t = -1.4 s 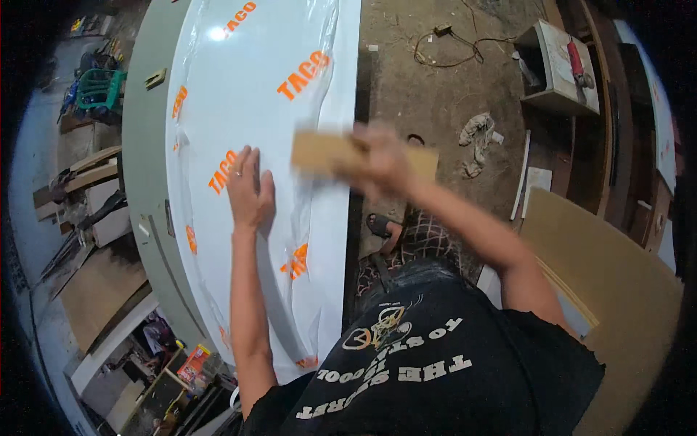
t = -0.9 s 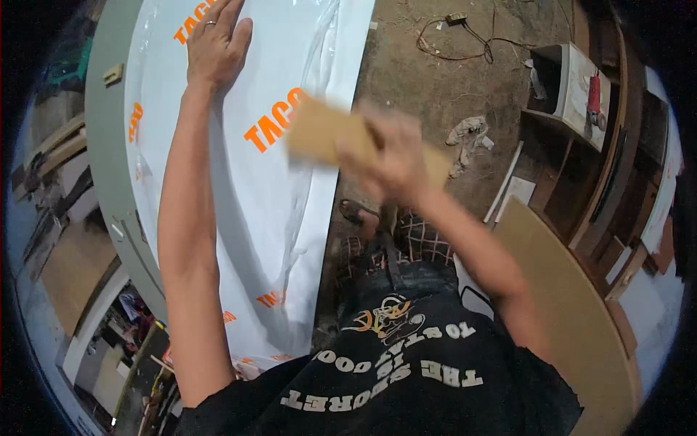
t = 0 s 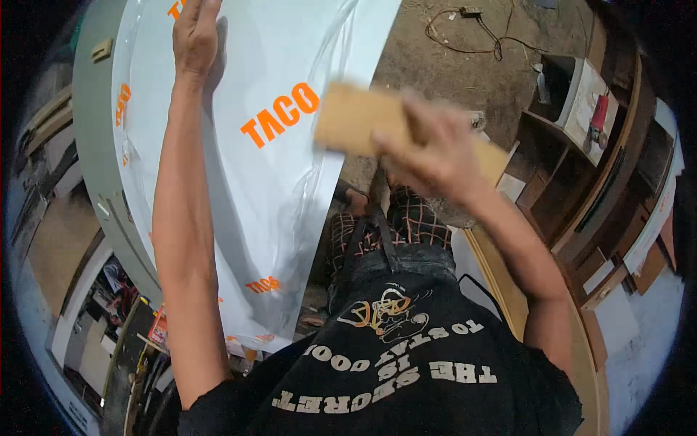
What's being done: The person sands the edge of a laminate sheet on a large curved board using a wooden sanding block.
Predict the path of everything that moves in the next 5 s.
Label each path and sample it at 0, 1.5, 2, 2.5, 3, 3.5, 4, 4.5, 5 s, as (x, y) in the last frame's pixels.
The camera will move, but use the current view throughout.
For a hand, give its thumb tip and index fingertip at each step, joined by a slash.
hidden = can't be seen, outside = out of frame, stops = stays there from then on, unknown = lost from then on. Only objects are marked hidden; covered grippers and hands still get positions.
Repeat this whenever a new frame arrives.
wooden sanding block: (405, 135) (358, 160) (329, 192) (313, 229) outside outside outside (390, 58) outside
right hand: (393, 150)/(372, 134) (344, 192)/(324, 181) (322, 217)/(303, 204) (309, 246)/(290, 242) outside (340, 17)/outside (353, 29)/outside (360, 62)/(345, 30) outside

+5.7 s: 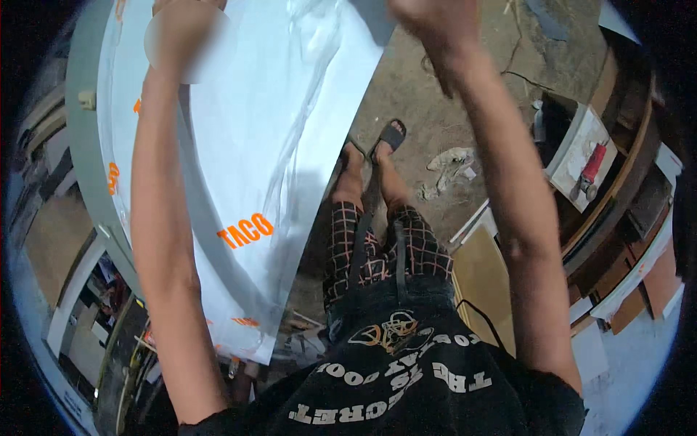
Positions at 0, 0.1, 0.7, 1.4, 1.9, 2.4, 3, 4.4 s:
wooden sanding block: (439, 65) (370, 78) outside (443, 44) (406, 6) outside (463, 193) outside
right hand: (347, 37)/outside (349, 55)/(355, 9) outside (412, 36)/(407, 2) (380, 32)/outside outside (484, 150)/(459, 156) (448, 19)/outside

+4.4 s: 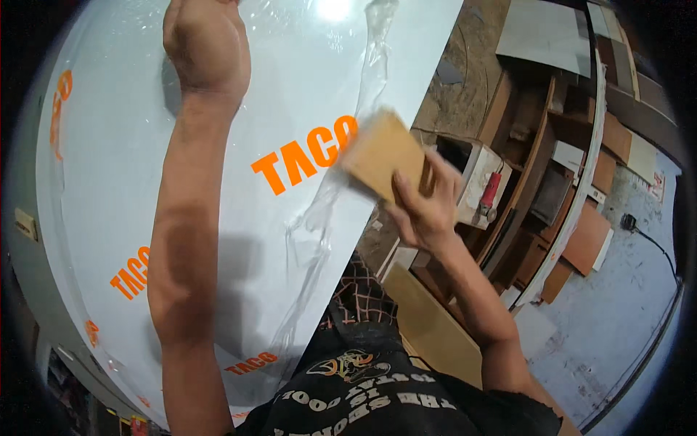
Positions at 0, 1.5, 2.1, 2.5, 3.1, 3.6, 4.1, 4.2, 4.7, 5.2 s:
wooden sanding block: (403, 170) hidden (392, 165) (405, 148) (475, 216) (411, 209) (361, 125) (364, 111) (389, 156) (387, 153)
left hand: outside (167, 3)/outside outside outside (317, 38)/outside (337, 214)/(331, 104) (229, 27)/outside (211, 29)/(221, 3) (195, 25)/outside (211, 23)/outside
right hand: (381, 188)/(388, 152) (385, 38)/(381, 5) (376, 177)/(373, 146) (389, 165)/(386, 131) (484, 189)/(476, 176) (411, 202)/(403, 182) (326, 154)/(324, 117) (345, 153)/(345, 118) (374, 154)/(372, 119) (376, 151)/(371, 116)

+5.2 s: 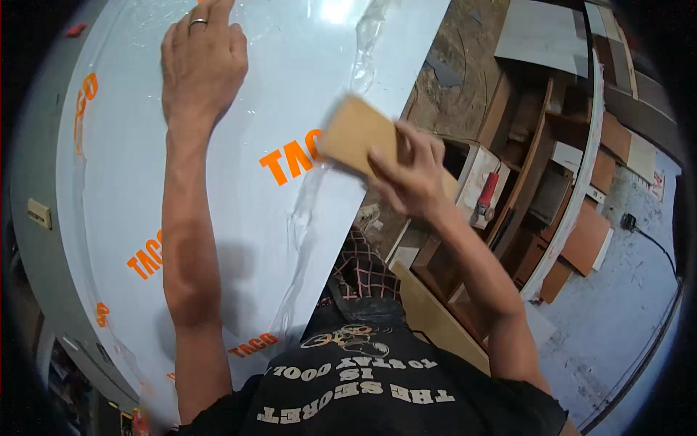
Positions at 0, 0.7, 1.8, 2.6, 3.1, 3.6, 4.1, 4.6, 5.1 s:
wooden sanding block: (383, 150) (444, 69) (393, 216) (372, 149) (374, 55) (413, 99) (439, 134) (370, 240) (371, 228)
left hand: (229, 32)/(226, 1) (225, 31)/(223, 3) (359, 173)/(385, 88) (239, 67)/(234, 32) (237, 67)/(227, 28) (215, 73)/(206, 35) (224, 72)/(217, 42) (371, 114)/(378, 60) (356, 184)/(342, 97)
right hand: (374, 149)/(369, 118) (405, 22)/outside (390, 222)/(399, 198) (337, 171)/(337, 138) (323, 58)/(327, 27) (352, 57)/(364, 42) (471, 44)/(475, 34) (383, 217)/(368, 217) (381, 206)/(362, 206)

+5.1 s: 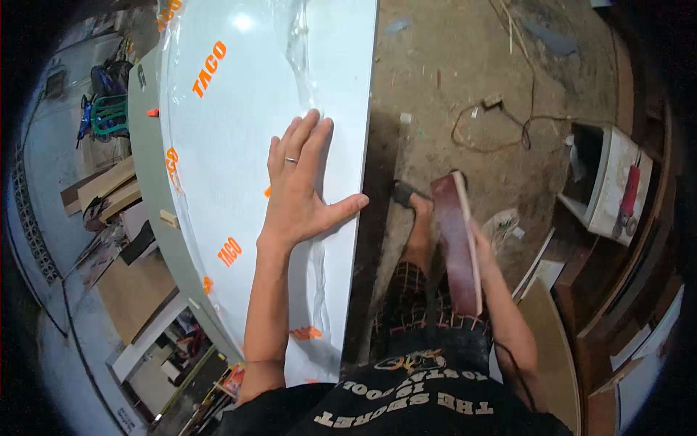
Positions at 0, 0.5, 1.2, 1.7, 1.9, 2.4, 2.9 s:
wooden sanding block: (457, 244) (390, 111) (410, 66) (394, 75) outside outside outside
left hand: (369, 203)/(326, 123) (272, 54)/(257, 29) (262, 63)/(250, 40) (263, 55)/(253, 30) (265, 55)/(254, 29) (262, 65)/(251, 40) (256, 75)/(247, 49)
right hand: (468, 219)/(451, 219) (365, 144)/(341, 117) (396, 91)/(367, 66) (373, 101)/(348, 75) outside outside outside

